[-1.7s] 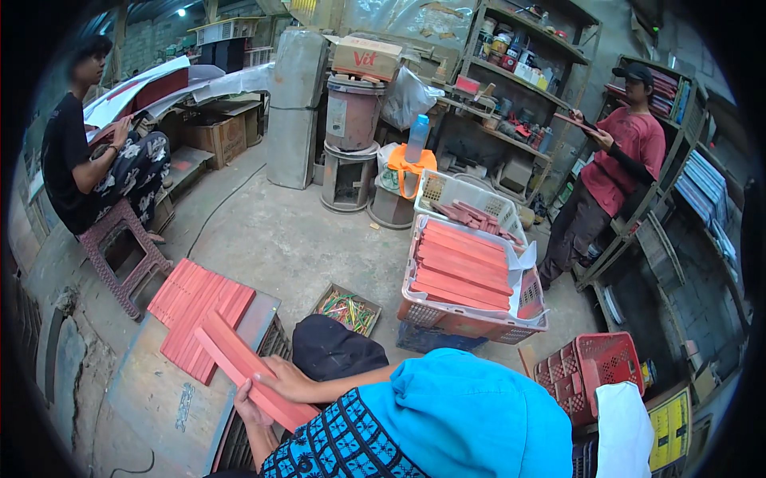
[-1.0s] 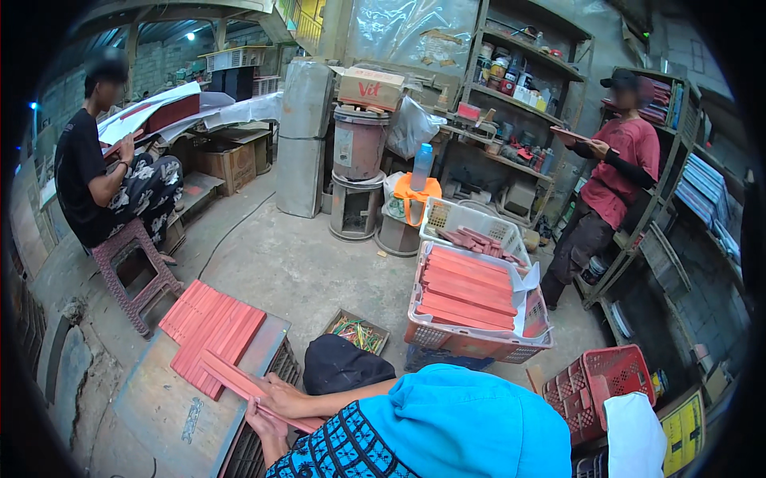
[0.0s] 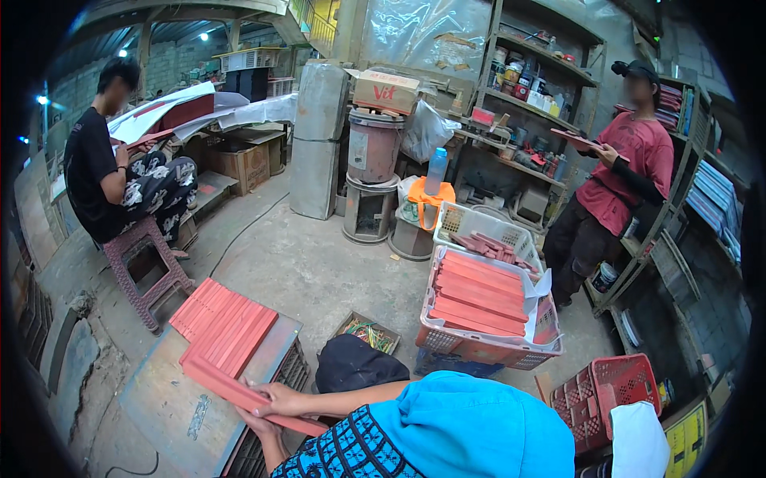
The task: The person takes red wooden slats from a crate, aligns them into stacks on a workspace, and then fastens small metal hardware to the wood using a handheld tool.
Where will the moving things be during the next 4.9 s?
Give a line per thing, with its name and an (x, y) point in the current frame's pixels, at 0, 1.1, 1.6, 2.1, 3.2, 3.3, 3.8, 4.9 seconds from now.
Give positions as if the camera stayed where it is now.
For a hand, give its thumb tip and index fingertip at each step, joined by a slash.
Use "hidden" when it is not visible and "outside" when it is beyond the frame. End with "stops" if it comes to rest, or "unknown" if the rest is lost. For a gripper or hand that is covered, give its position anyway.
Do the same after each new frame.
bundle of red wooden slats: (249, 398) (262, 313) (258, 368) (259, 361) stops
left hand: (235, 398)/(240, 381) (221, 407)/(202, 403) (250, 411)/(221, 399) (251, 403)/(221, 397) (249, 408)/(221, 401) (250, 407)/(224, 399) (246, 409)/(219, 405) (248, 407)/(218, 402)
right hand: (256, 411)/(247, 388) (294, 325)/(273, 301) (278, 361)/(253, 361) (294, 338)/(295, 308) (297, 324)/(290, 314) (298, 323)/(293, 314) (376, 282)/(378, 258) (438, 297)/(444, 281)

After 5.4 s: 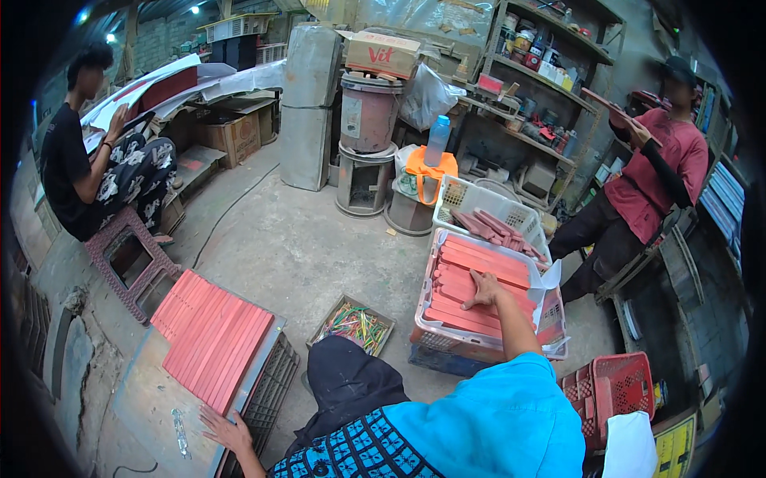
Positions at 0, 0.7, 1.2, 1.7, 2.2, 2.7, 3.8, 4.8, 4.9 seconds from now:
bundle of red wooden slats: (481, 295) (484, 301) (484, 297) (482, 296) (478, 294) (476, 292) (297, 389) (284, 395) (282, 394)
left hand: (233, 413)/(203, 405) (234, 413)/(203, 405) (231, 411)/(202, 404) (229, 412)/(201, 405) (230, 411)/(201, 405) (226, 411)/(196, 407) (242, 391)/(265, 364) (249, 387)/(277, 361) (248, 388)/(276, 363)
right hand: (466, 313)/(475, 270) (469, 316)/(478, 276) (468, 311)/(483, 269) (467, 313)/(482, 271) (462, 308)/(475, 269) (463, 298)/(478, 262) (288, 374)/(278, 348) (282, 400)/(271, 373) (280, 400)/(271, 374)

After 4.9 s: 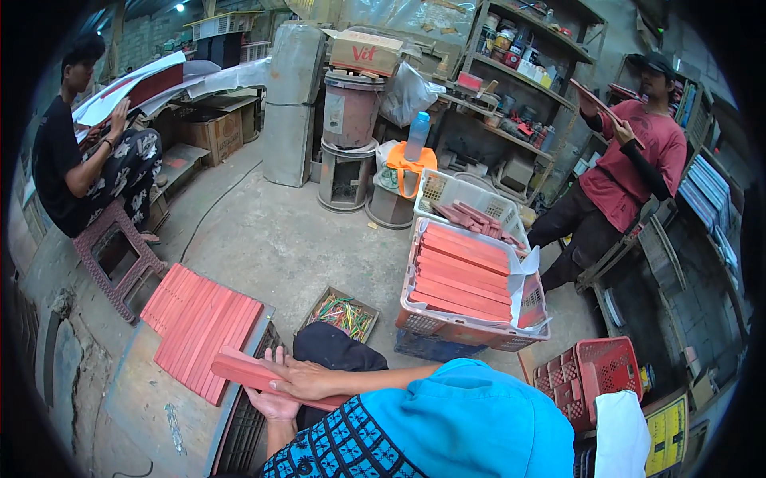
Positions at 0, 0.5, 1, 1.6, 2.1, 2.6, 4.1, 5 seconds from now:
bundle of red wooden slats: (275, 379) (282, 379) (284, 379) (283, 393) (282, 391) (379, 258) (437, 283) (437, 283)
single red wooden slat: hidden hidden hidden hidden hidden (289, 398) (262, 398) (261, 358)
left hand: (241, 376)/(268, 350) (240, 376)/(269, 350) (245, 376)/(271, 350) (242, 377)/(266, 350) (248, 375)/(275, 348) (253, 375)/(276, 356) (240, 384)/(260, 363) (225, 419)/(197, 416)
right hand: (274, 385)/(264, 361) (277, 385)/(271, 352) (288, 387)/(274, 349) (286, 404)/(270, 373) (290, 405)/(285, 373) (386, 286)/(394, 250) (294, 403)/(275, 374) (262, 349)/(243, 352)

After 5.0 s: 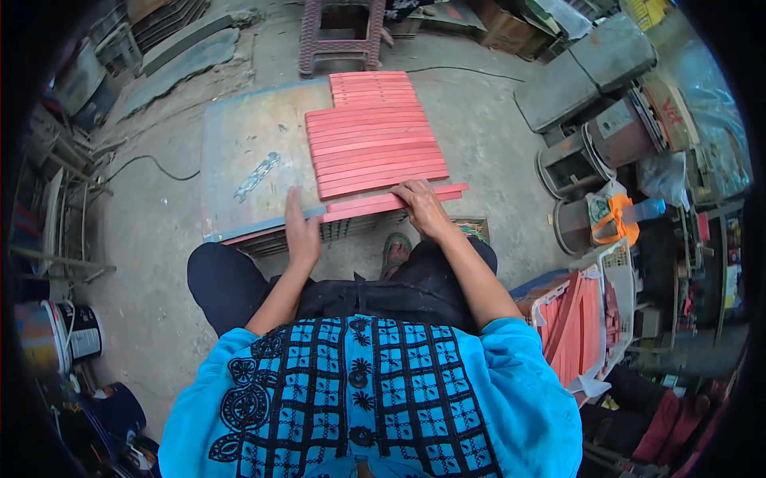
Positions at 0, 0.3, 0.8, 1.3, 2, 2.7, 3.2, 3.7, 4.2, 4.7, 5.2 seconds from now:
single red wooden slat: (393, 206) (386, 201) (386, 200) (385, 199) (383, 202) (560, 230) (611, 311) stops
left hand: (313, 214)/(292, 187) (332, 223)/(310, 193) (329, 217)/(312, 191) (328, 216)/(312, 189) unknown
right hand: (411, 204)/(396, 188) (402, 203)/(399, 177) (433, 195)/(459, 176) (438, 192)/(453, 177) (448, 187)/(450, 189) (607, 271)/(603, 267) (602, 368)/(595, 368) (611, 334)/(621, 336) (484, 253)/(484, 251) (465, 254)/(464, 249) (460, 242)/(459, 242)

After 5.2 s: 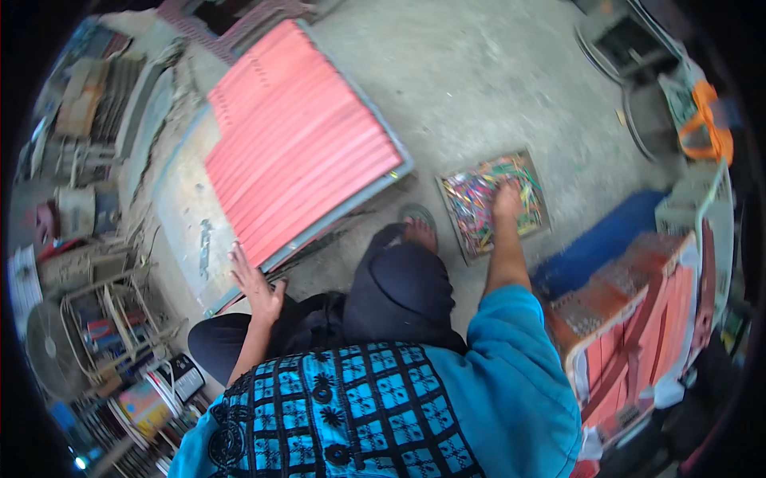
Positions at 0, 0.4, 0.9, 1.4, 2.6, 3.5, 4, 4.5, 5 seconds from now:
row of long red wooden slats: (299, 165) (299, 165) (299, 165) (299, 165) (299, 165) (299, 165) (294, 152) (307, 147) (313, 143)
flat metal knife tool: (205, 249) (205, 249) (205, 249) (205, 249) (237, 259) (246, 236) (239, 243) stops
thin stick: hidden hidden (523, 224) (219, 296) (177, 308) (189, 269) (197, 247) stops
right hand: (503, 184)/(503, 182) (513, 196)/(514, 194) (517, 203)/(519, 199) (260, 293)/(264, 289) (241, 268)/(238, 262) (242, 262)/(240, 251) (274, 254)/(255, 239) (268, 257)/(259, 235) (273, 252)/(264, 233)

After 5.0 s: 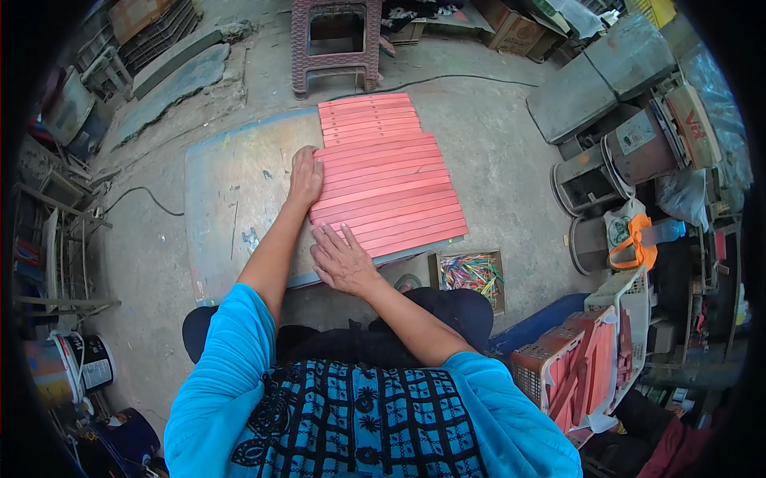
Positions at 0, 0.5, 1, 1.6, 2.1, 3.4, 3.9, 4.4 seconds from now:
left hand: (318, 161)/(315, 149) (309, 167)/(302, 154) (308, 203)/(310, 186) (307, 200)/(307, 183) (310, 206)/(306, 188) (307, 204)/(311, 194) (304, 206)/(311, 194) (215, 226)/(210, 217)
right hand: (318, 268)/(317, 248) (322, 267)/(319, 245) (450, 196)/(460, 181) (471, 192)/(470, 193) (468, 190)/(466, 193) (451, 166)/(442, 168) (452, 166)/(441, 168) (412, 178)/(410, 168)

